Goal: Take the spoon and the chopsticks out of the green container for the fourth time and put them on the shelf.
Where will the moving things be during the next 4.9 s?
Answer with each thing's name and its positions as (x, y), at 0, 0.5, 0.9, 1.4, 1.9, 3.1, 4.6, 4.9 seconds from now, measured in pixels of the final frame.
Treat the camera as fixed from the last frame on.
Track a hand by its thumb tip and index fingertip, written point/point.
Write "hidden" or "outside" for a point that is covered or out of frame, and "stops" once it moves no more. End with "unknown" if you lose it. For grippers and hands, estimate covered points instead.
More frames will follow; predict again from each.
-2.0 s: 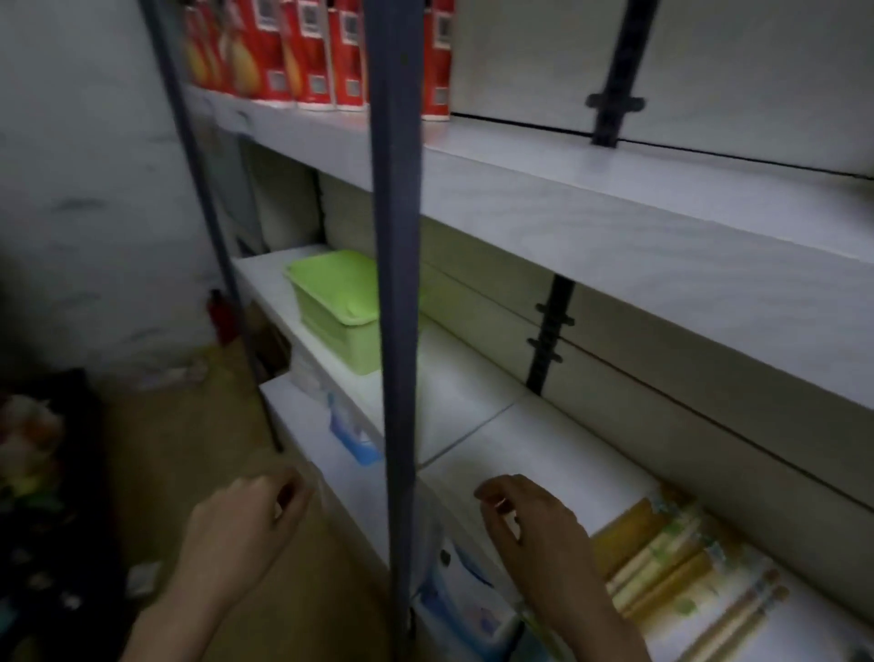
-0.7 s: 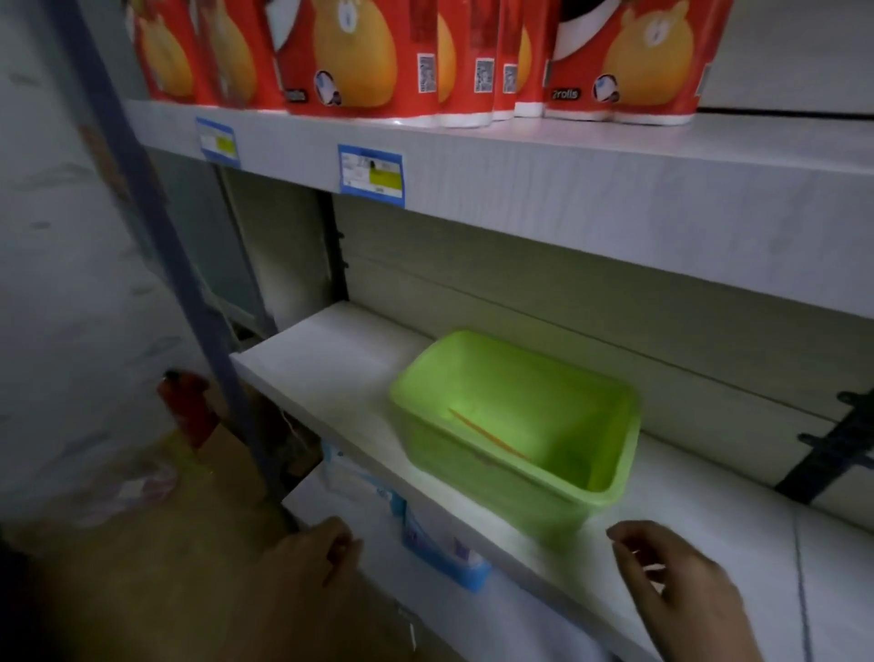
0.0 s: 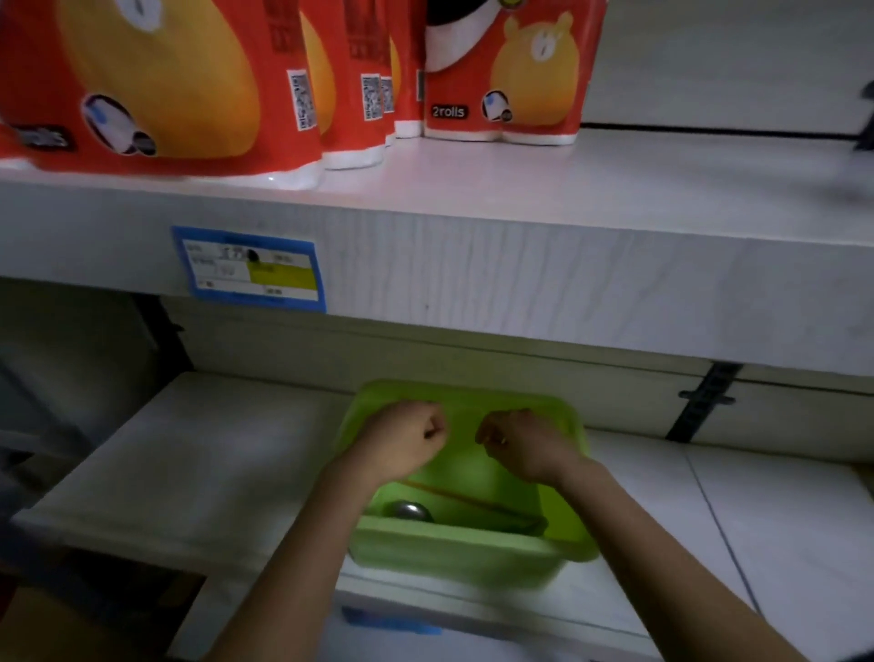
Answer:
bundle of wrapped disposable chopsticks: hidden (417, 539) (417, 539) (433, 550) (440, 535) (429, 515) (410, 513) (436, 515)
bunch of metal spoons: (412, 513) (412, 513) (412, 513) (427, 511) (427, 451) (428, 478) (427, 510) (459, 457)
left hand: (445, 427)/(445, 431) (425, 464)/(421, 470) (416, 512)/(403, 494) (398, 549)/(403, 517) (392, 527)/(392, 516) (395, 528)/(399, 492) (385, 492)/(395, 489) (385, 531)/(397, 486)
right hand: (485, 437)/(474, 435) (457, 502)/(455, 498) (456, 527)/(464, 519) (460, 534)/(473, 545) (457, 472)/(462, 475) (454, 527)/(465, 517) (461, 539)/(466, 549) (472, 463)/(475, 490)

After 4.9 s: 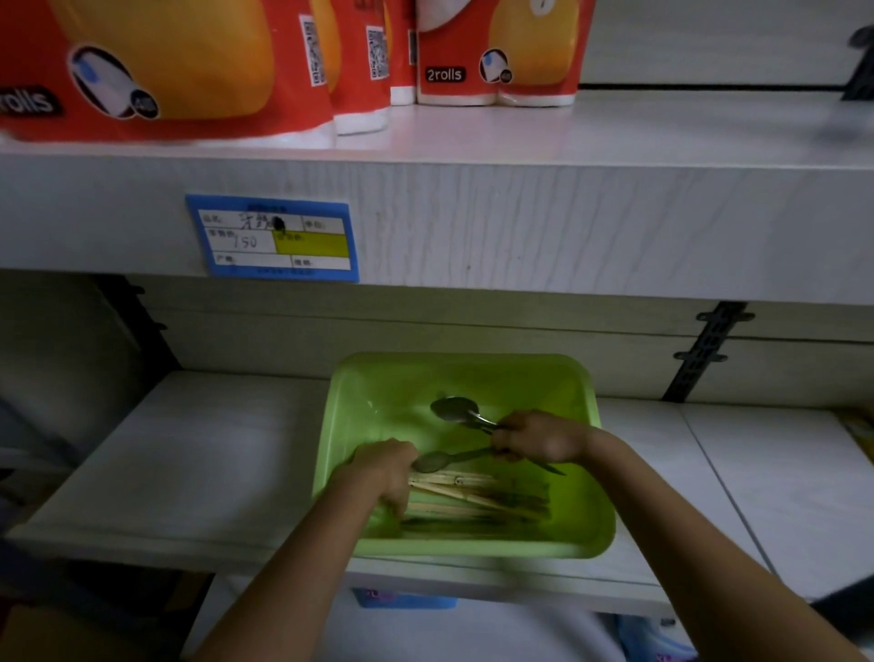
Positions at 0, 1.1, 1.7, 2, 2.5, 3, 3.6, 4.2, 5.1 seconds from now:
bundle of wrapped disposable chopsticks: (451, 491) (440, 477) (444, 451) (448, 392) (504, 402) outside outside outside outside
bunch of metal spoons: (478, 430) (453, 484) (460, 470) (489, 413) (684, 481) outside outside outside outside
left hand: (402, 511)/(408, 467) (408, 473)/(414, 460) (425, 458)/(412, 454) (428, 415)/(413, 423) (483, 462)/(474, 477) outside outside outside outside
right hand: (485, 437)/(492, 462) (471, 520)/(483, 513) (477, 479)/(463, 457) (511, 412)/(525, 410) (661, 506)/(628, 508) outside outside outside outside

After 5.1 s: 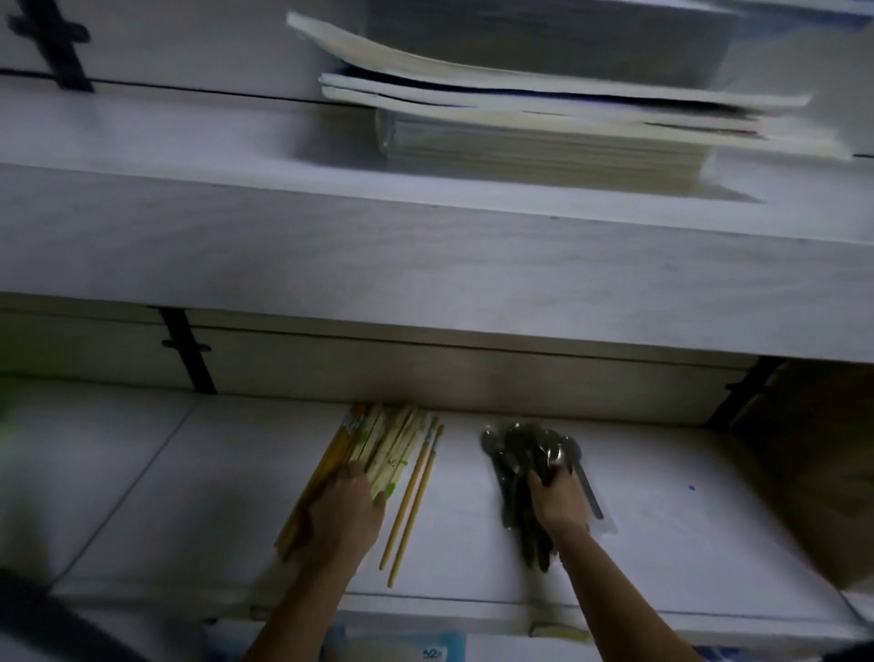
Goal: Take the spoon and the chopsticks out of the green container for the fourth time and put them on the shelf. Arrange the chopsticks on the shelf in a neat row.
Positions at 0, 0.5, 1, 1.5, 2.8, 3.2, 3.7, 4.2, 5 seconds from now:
bundle of wrapped disposable chopsticks: (380, 457) (378, 486) (362, 481) (353, 479) (351, 465) (325, 467) (271, 482) (272, 483) (309, 469)
bunch of metal spoons: (544, 471) (552, 478) (545, 492) stops
left hand: (384, 477)/(362, 466) (341, 472)/(337, 478) (340, 499)/(318, 508) (312, 485)/(316, 487) (341, 473)/(363, 488) (341, 474)/(353, 476) (288, 446)/(298, 458) (276, 435)/(303, 446) (324, 450)/(333, 448)
right hand: (532, 470)/(535, 477) (514, 463)/(509, 453) (363, 487)/(395, 478) (376, 478)/(397, 495) (337, 472)/(330, 480) (319, 482)/(324, 465) (397, 485)/(407, 474) (382, 481)/(399, 490) (316, 483)/(330, 442)

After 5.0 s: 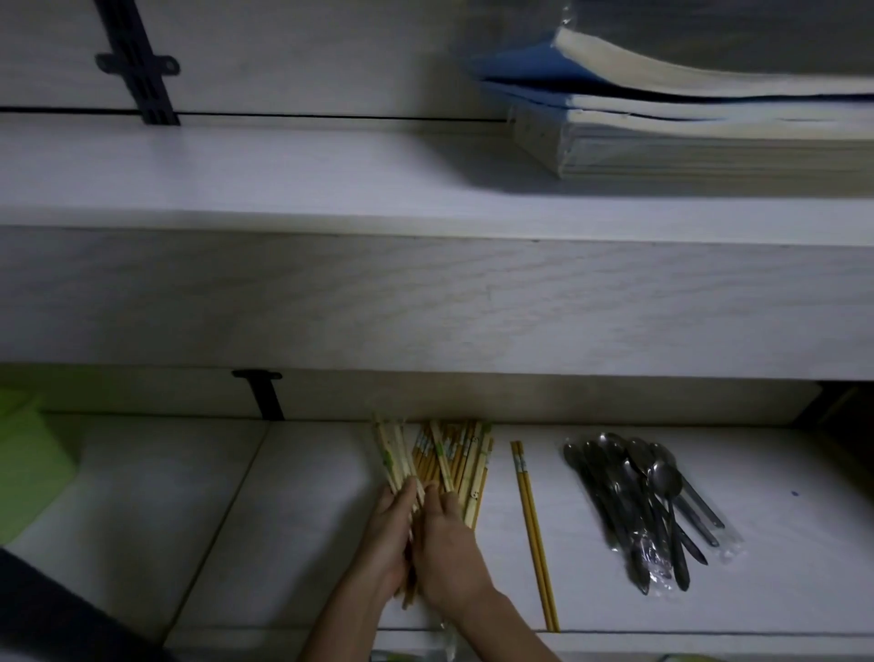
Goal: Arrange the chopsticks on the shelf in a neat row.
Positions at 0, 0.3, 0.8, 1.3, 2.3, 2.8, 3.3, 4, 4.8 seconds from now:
bundle of wrapped disposable chopsticks: (407, 498) (386, 529) (377, 537) (379, 536) (374, 536) (354, 545) (386, 538) (345, 537) (353, 541)
left hand: (421, 477)/(423, 473) (406, 495)/(401, 493) (395, 497)/(387, 487) (398, 500)/(396, 495) (384, 495)/(376, 490) (371, 509)/(367, 517) (401, 492)/(412, 492) (360, 499)/(365, 500) (370, 503)/(378, 508)
right hand: (419, 514)/(423, 467) (438, 489)/(447, 479) (484, 503)/(488, 501) (486, 503)/(495, 507) (444, 492)/(446, 498) (479, 516)/(492, 515) (416, 521)/(415, 527) (468, 523)/(469, 493) (480, 512)/(494, 513)

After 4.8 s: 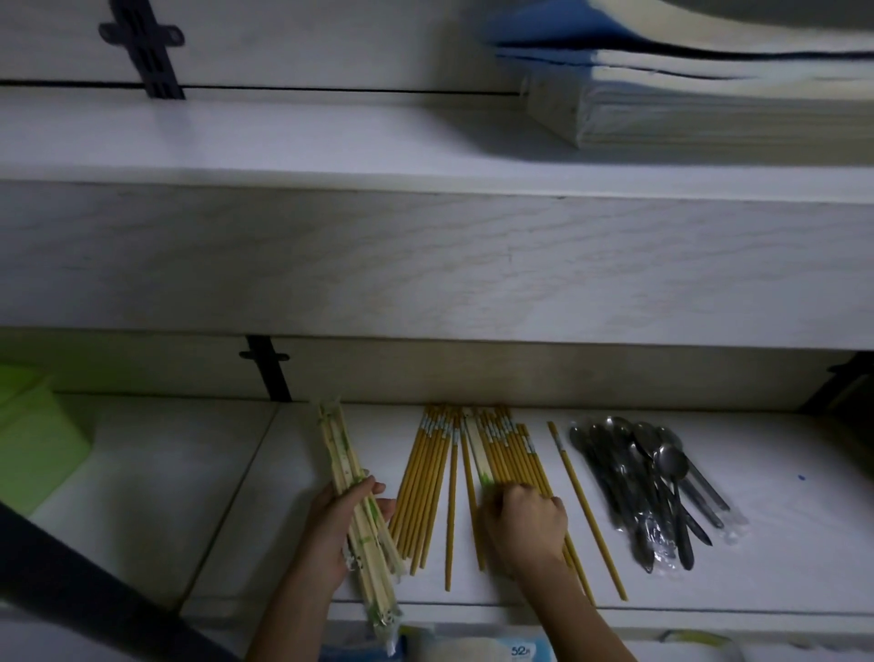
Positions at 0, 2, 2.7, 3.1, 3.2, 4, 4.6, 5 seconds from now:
bundle of wrapped disposable chopsticks: (361, 519) (327, 464) (335, 483) (337, 471) stops
right hand: (486, 492)/(499, 494) (271, 482)/(282, 470) (301, 494)/(307, 496) (317, 456)/(315, 474) (328, 451)/(317, 470) (341, 493)/(340, 461) (330, 487)/(351, 450) (351, 481)/(360, 447)

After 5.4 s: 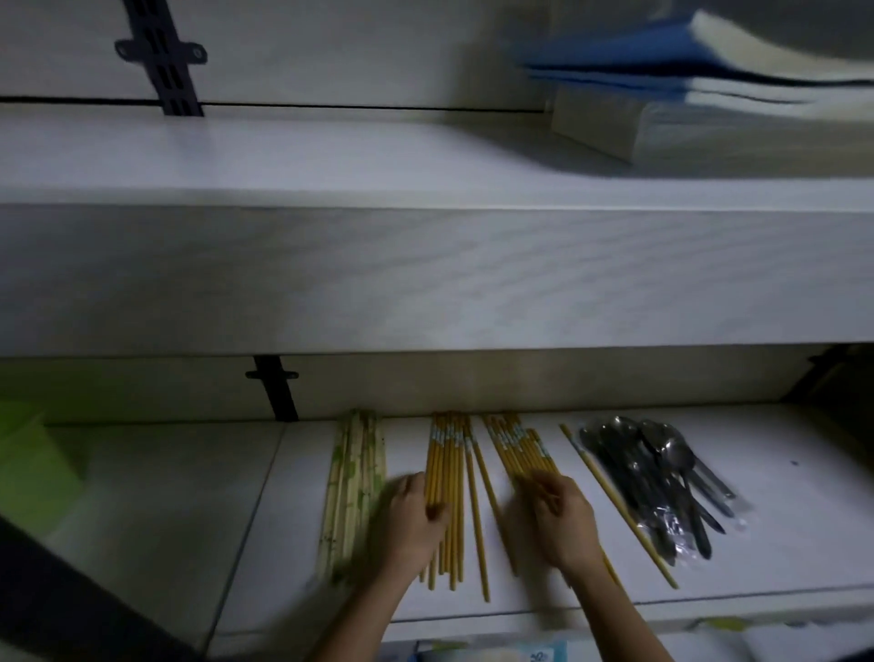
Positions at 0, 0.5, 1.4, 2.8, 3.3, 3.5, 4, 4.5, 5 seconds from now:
bundle of yellow wooden chopsticks: (485, 491) (515, 502) (507, 486) (544, 466) (563, 437) (534, 446) (514, 464) (508, 461) (502, 502)
left hand: (447, 492)/(426, 461) (495, 503)/(458, 490) (488, 487)/(497, 505) (525, 472)/(524, 449) (560, 477)/(562, 457) (552, 481)/(538, 440) (525, 443)/(531, 447) (516, 488)/(513, 476) (548, 535)/(530, 536)
right hand: (537, 498)/(532, 468) (591, 507)/(592, 478) (496, 495)/(514, 478) (673, 438)/(650, 428) (533, 423)/(539, 419) (503, 431)/(507, 422) (471, 439)/(485, 438) (468, 467)/(475, 472) (472, 495)/(471, 503)

